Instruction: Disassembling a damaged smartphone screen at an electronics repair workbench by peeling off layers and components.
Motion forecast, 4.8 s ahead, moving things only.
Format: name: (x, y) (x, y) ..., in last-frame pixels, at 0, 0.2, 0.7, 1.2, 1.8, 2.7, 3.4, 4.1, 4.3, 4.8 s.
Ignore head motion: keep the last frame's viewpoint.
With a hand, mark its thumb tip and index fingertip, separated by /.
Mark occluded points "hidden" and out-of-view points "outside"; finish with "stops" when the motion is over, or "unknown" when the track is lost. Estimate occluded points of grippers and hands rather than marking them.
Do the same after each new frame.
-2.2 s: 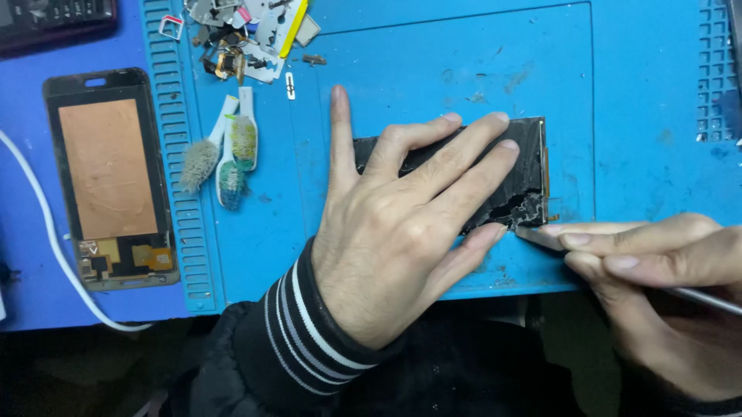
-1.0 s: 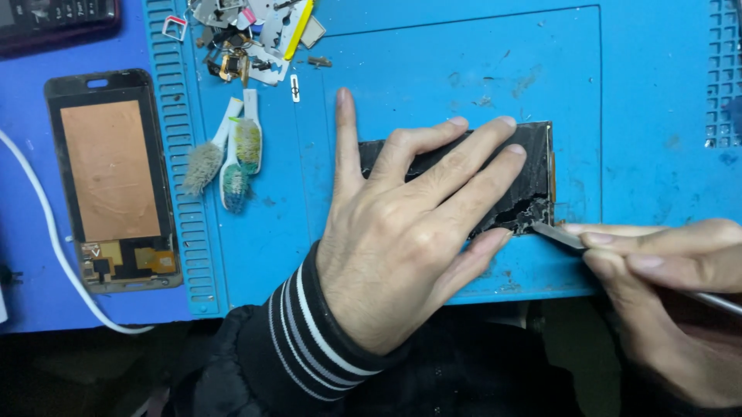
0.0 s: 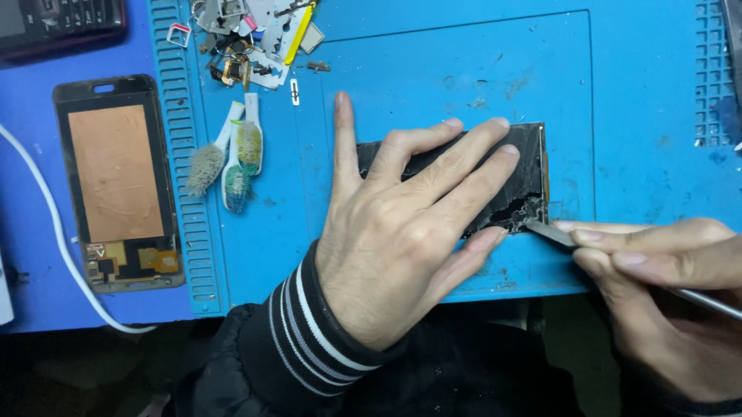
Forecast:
damaged black smartphone screen: (456, 184) (456, 182) (458, 181) (460, 180) (457, 175) (473, 179) (476, 156) (482, 154) (483, 157) (503, 190)
metal scraper blade tool: (645, 273) (653, 276) (654, 282) (649, 279) (648, 276) (668, 288) (534, 173) (543, 168) (582, 172) (657, 67)
left hand: (502, 236)/(513, 153) (500, 236)/(512, 153) (504, 236)/(514, 152) (505, 234)/(515, 152) (506, 229)/(516, 146) (520, 236)/(543, 141) (523, 208)/(542, 118) (521, 211)/(554, 116) (524, 214)/(555, 120) (616, 199)/(727, 137)
right hand: (588, 260)/(637, 243) (598, 263)/(657, 250) (599, 262)/(653, 250) (594, 256)/(638, 248) (587, 254)/(628, 251) (588, 262)/(636, 274) (606, 167)/(597, 161) (562, 179)/(562, 177) (619, 172)/(589, 178) (686, 115)/(688, 84)

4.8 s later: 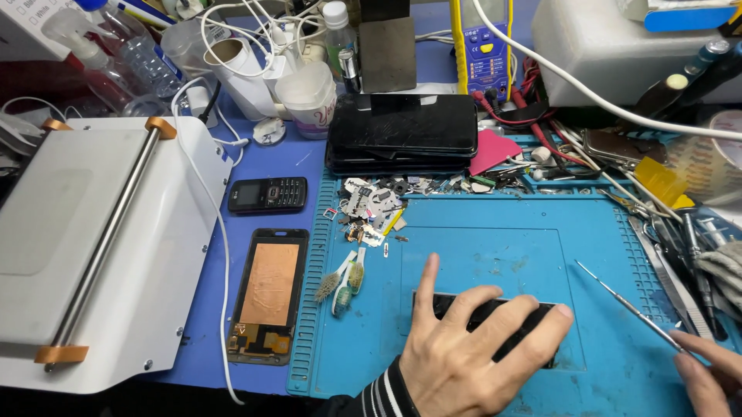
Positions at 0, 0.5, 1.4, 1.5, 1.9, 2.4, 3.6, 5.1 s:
damaged black smartphone screen: (487, 327) (536, 316) (520, 308) (516, 313) (513, 314) (517, 314) (521, 314) (520, 307)
left hand: (542, 342)/(566, 310) (513, 322)/(535, 283) (503, 290)/(514, 254) (502, 294)/(512, 260) (500, 295)/(506, 266) (510, 297)/(507, 255) stops
right hand: (685, 364)/(676, 337) (598, 355)/(612, 288) (564, 258)/(546, 270) (557, 266)/(542, 270) (552, 280)/(546, 267) (570, 293)/(559, 287) (566, 291)/(560, 289) (568, 286)/(563, 281)

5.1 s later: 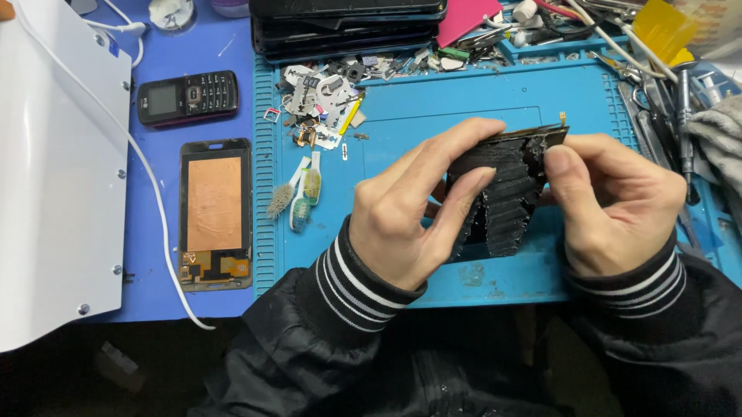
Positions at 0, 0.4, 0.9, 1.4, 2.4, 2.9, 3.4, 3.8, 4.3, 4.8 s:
damaged black smartphone screen: (501, 191) (504, 192) (503, 190) (509, 190) (509, 202) (511, 209) (511, 206) (516, 194) (512, 201) (509, 200)
left hand: (490, 178)/(493, 126) (492, 179)/(495, 126) (488, 175)/(499, 118) (557, 150)/(516, 73) (588, 154)/(550, 142) (603, 181)/(560, 150) (609, 182)/(567, 148) (552, 164)/(579, 104) (559, 155)/(578, 131) (569, 150)/(576, 140)
right hand: (555, 159)/(548, 155) (587, 155)/(556, 158) (577, 162)/(553, 153) (549, 178)/(546, 156) (560, 183)/(558, 156) (566, 191)/(577, 155) (570, 189)/(581, 158) (568, 179)/(576, 162) (560, 178)/(566, 167) (563, 177)/(568, 161)

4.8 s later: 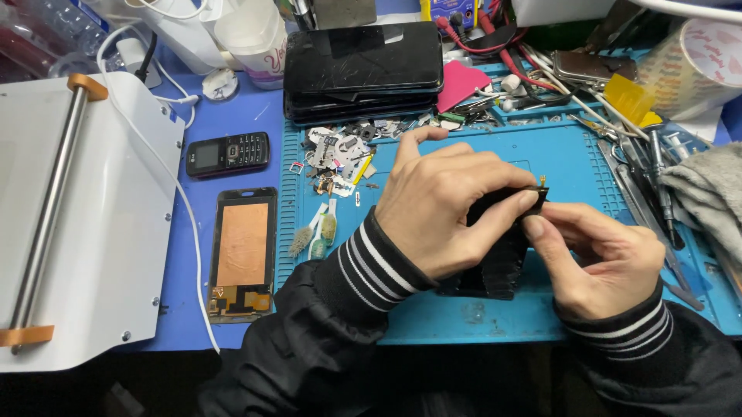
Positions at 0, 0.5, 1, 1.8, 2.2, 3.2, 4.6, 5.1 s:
left hand: (525, 200)/(530, 193) (534, 193)/(516, 195) (543, 201)/(505, 191) (525, 195)/(518, 192) (532, 199)/(507, 181) (506, 186)/(503, 189) stops
right hand: (535, 226)/(538, 213) (532, 223)/(534, 205) (534, 224)/(531, 210) (531, 223)/(535, 206) (533, 223)/(533, 209) (531, 200)/(528, 196) (535, 219)/(532, 197) (543, 212)/(538, 198)

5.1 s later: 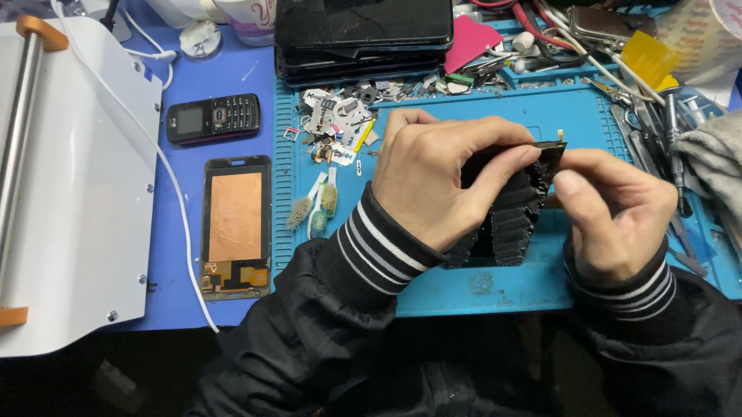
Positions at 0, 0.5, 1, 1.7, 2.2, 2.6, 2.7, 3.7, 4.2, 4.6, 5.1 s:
damaged black smartphone screen: (502, 206) (501, 207) (503, 213) (505, 212) (507, 210) (505, 218) (503, 219) (503, 222) (504, 223) (496, 229) (493, 230)
left hand: (529, 152)/(525, 154) (527, 152)/(527, 154) (529, 151)/(531, 155) (534, 152)/(535, 152) (531, 148)/(530, 152) (533, 156)/(533, 157) (531, 157)/(532, 158) (523, 181)/(521, 167) (527, 185)/(527, 171) (519, 186)/(517, 180) (516, 188)/(516, 184)
right hand: (557, 181)/(552, 166) (555, 186)/(549, 165) (551, 185)/(548, 165) (551, 174)/(547, 168) (544, 178)/(546, 162) (555, 167)/(544, 172) (546, 178)/(543, 168) (550, 198)/(556, 207) (552, 197)/(553, 201) (537, 205)/(538, 204) (545, 208)/(539, 193)

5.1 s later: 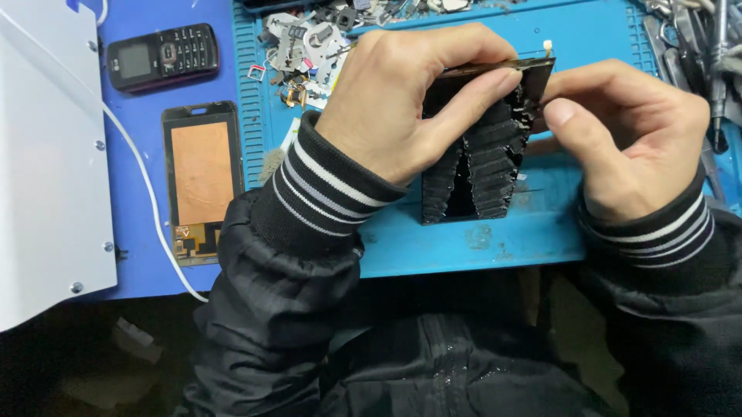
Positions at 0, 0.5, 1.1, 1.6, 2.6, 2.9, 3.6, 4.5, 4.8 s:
left hand: (505, 76)/(506, 72) (507, 76)/(502, 71) (511, 67)/(507, 65) (507, 63)/(503, 61) stops
right hand: (545, 114)/(540, 96) (544, 80)/(541, 89) (533, 103)/(533, 97) (535, 107)/(534, 94) (543, 119)/(543, 94) (546, 87)/(543, 93) (554, 120)/(549, 92) (543, 143)/(550, 85) (533, 101)/(533, 116)

